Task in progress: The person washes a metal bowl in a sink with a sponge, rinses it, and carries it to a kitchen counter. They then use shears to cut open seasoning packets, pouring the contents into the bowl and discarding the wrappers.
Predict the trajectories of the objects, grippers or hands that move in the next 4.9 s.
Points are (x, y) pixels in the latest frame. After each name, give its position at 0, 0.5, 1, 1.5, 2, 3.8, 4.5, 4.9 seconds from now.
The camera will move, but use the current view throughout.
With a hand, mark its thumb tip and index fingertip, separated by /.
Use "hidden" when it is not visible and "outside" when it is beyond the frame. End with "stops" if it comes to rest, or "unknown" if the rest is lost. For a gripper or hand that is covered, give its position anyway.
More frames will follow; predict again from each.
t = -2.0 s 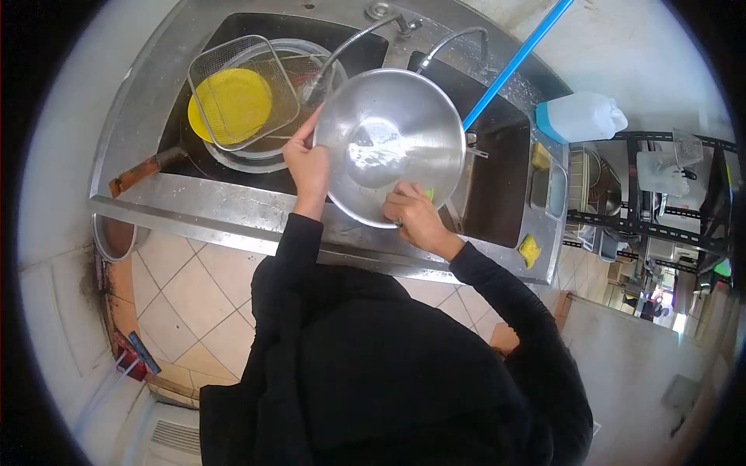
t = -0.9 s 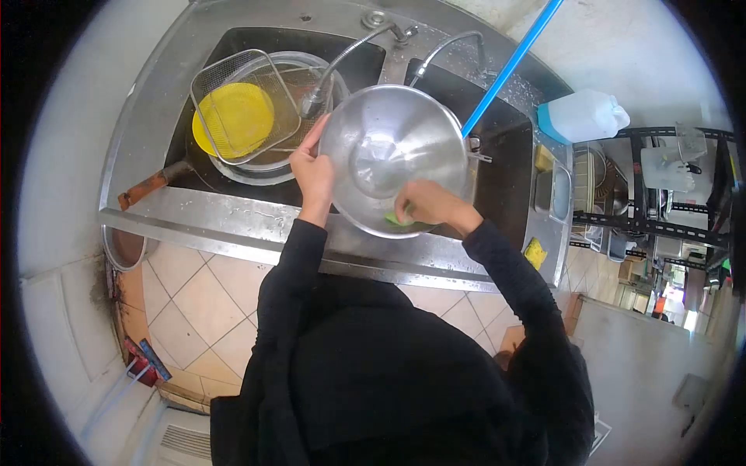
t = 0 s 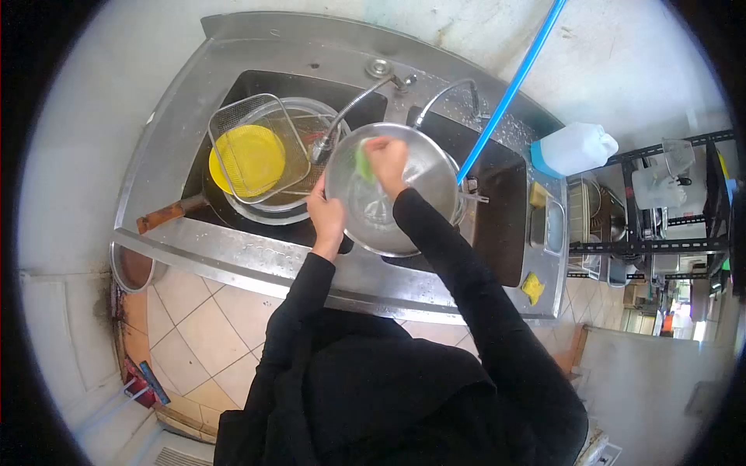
stainless steel mixing bowl: (392, 189) (392, 189) (397, 194) (378, 203) (384, 193) (401, 168) (393, 161) (416, 175)
green sponge: (365, 161) (370, 166) (376, 182) (417, 205) (435, 213) (552, 230) stops
left hand: (334, 193)/(333, 164) (336, 200)/(332, 165) (338, 197)/(339, 167) (321, 190)/(323, 157) (323, 180)/(326, 152) (346, 148)/(349, 122) (342, 155)/(339, 125) (367, 185)/(367, 155)
right hand: (369, 142)/(372, 143) (368, 145)/(374, 147) (371, 166)/(376, 163) (422, 211)/(416, 212) (458, 214)/(459, 214) (365, 148)/(363, 152) (417, 118)/(423, 115) (479, 175)/(479, 151)

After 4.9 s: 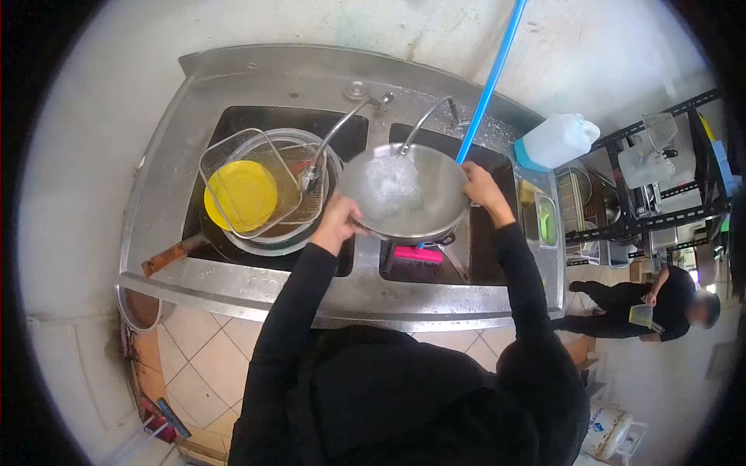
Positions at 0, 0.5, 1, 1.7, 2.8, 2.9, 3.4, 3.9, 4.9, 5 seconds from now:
stainless steel mixing bowl: (403, 192) (445, 234) (429, 195) (384, 172) (397, 174) (397, 176) (397, 153) (394, 184) (382, 186) (379, 186)
curved flexible faucet spout: (429, 113) (429, 113) (429, 113) (449, 114) (445, 122) (456, 128) (440, 123) (432, 117) stops
left hand: (358, 209)/(354, 179) (427, 253)/(432, 253) (378, 199)/(380, 200) (348, 190)/(338, 175) (361, 195)/(364, 184) (357, 197)/(361, 190) (372, 180)/(355, 150) (356, 198)/(350, 162) (345, 201)/(339, 166) (340, 201)/(337, 161)
right hand: (465, 183)/(462, 159) (438, 175)/(438, 169) (486, 175)/(485, 177) (409, 144)/(446, 119) (432, 136)/(440, 134) (440, 147)/(451, 145) (426, 131)/(429, 131) (418, 134)/(433, 134) (368, 190)/(366, 175) (390, 190)/(387, 171)

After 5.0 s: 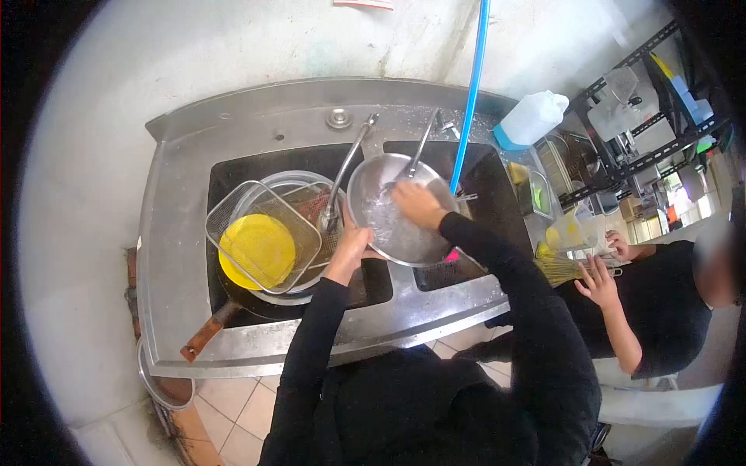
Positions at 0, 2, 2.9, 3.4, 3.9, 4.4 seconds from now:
stainless steel mixing bowl: (402, 210) (415, 199) (410, 205) (438, 218) (443, 198) (179, 277)
left hand: (372, 234)/(353, 196) (388, 204)/(372, 170) (379, 230)/(363, 196) (346, 245)/(322, 233) (308, 398)/(305, 379) (174, 349)/(174, 347)
right hand: (403, 208)/(396, 192) (410, 215)/(417, 209) (426, 231)/(430, 210) (473, 218)/(468, 204) (487, 191)/(477, 184) (329, 270)/(326, 268)

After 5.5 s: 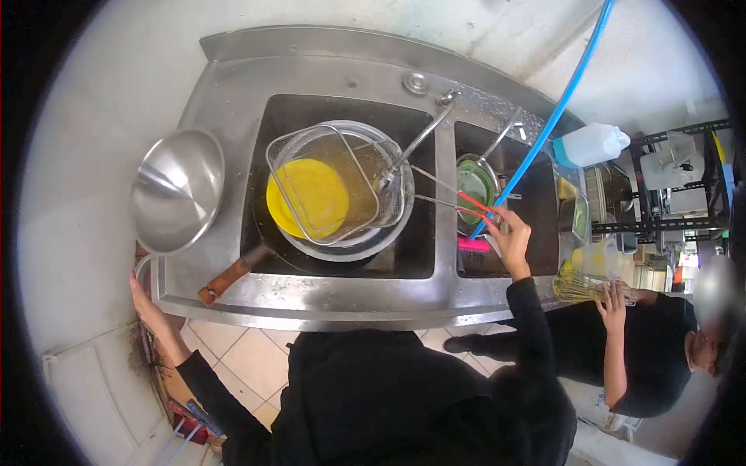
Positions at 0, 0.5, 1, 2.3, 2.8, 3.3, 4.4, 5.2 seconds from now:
stainless steel mixing bowl: (177, 191) (177, 191) (176, 184) (522, 418) (580, 415) (626, 352) (662, 243) (649, 237)
red-handled metal tongs: (455, 198) (441, 185) (418, 183) (418, 183) hidden hidden hidden hidden
left hand: (133, 279)/(131, 268) (153, 239)/(144, 242) (168, 233)/(168, 232) (525, 418)/(523, 406) (579, 411)/(592, 399) (621, 355)/(635, 349) (659, 247)/(665, 242) (648, 237)/(648, 237)
right hand: (488, 220)/(494, 206) (474, 198)/(477, 186) (472, 167)/(468, 163) (457, 446)/(456, 446) (437, 465)/(433, 465) (545, 399)/(545, 399) (628, 294)/(628, 294) (652, 282)/(651, 283)

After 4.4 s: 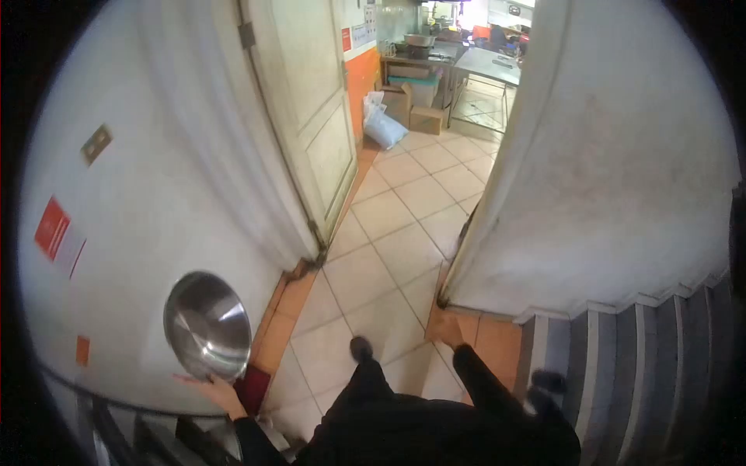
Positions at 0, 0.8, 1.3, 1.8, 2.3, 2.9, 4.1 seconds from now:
stainless steel mixing bowl: (207, 327) (348, 150) (362, 122) (386, 90) (391, 76) (398, 68) (509, 64)
red-handled metal tongs: hidden hidden hidden (418, 40) (418, 40) (425, 30) (542, 108)
left hand: (208, 372)/(176, 371) (345, 158)/(347, 157) (364, 120)/(367, 119) (387, 94)/(389, 94) (393, 81)/(395, 81) (394, 73)/(396, 73) (506, 68)/(506, 68)
right hand: (436, 328)/(438, 320) (456, 158)/(456, 161) (432, 114)/(438, 115) (466, 91)/(474, 94) (424, 33)/(422, 30) (428, 32)/(425, 30) (538, 104)/(540, 107)

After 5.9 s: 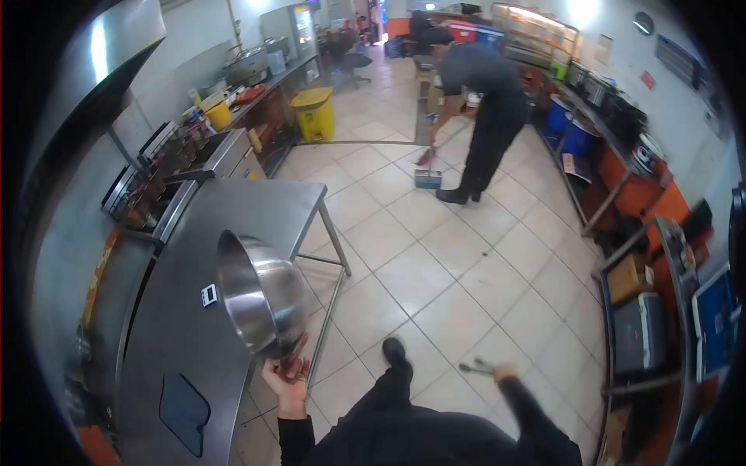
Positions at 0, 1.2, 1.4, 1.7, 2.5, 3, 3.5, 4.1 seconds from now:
stainless steel mixing bowl: (262, 295) (302, 111) (297, 97) (292, 80) (267, 75) stops
red-handled metal tongs: (487, 369) (314, 77) (302, 72) (299, 72) (271, 65) (265, 67) stops
left hand: (275, 352)/(288, 343) (305, 120)/(305, 124) (297, 106)/(299, 109) (288, 87)/(289, 90) (270, 76)/(268, 83) (259, 95)/(260, 98) (247, 110)/(247, 113) (246, 110)/(246, 112)
right hand: (494, 373)/(496, 374) (327, 86)/(324, 83) (313, 81)/(311, 78) (315, 65)/(316, 67) (309, 88)/(316, 90) (244, 80)/(244, 80) (208, 108)/(209, 108) (211, 107)/(211, 106)

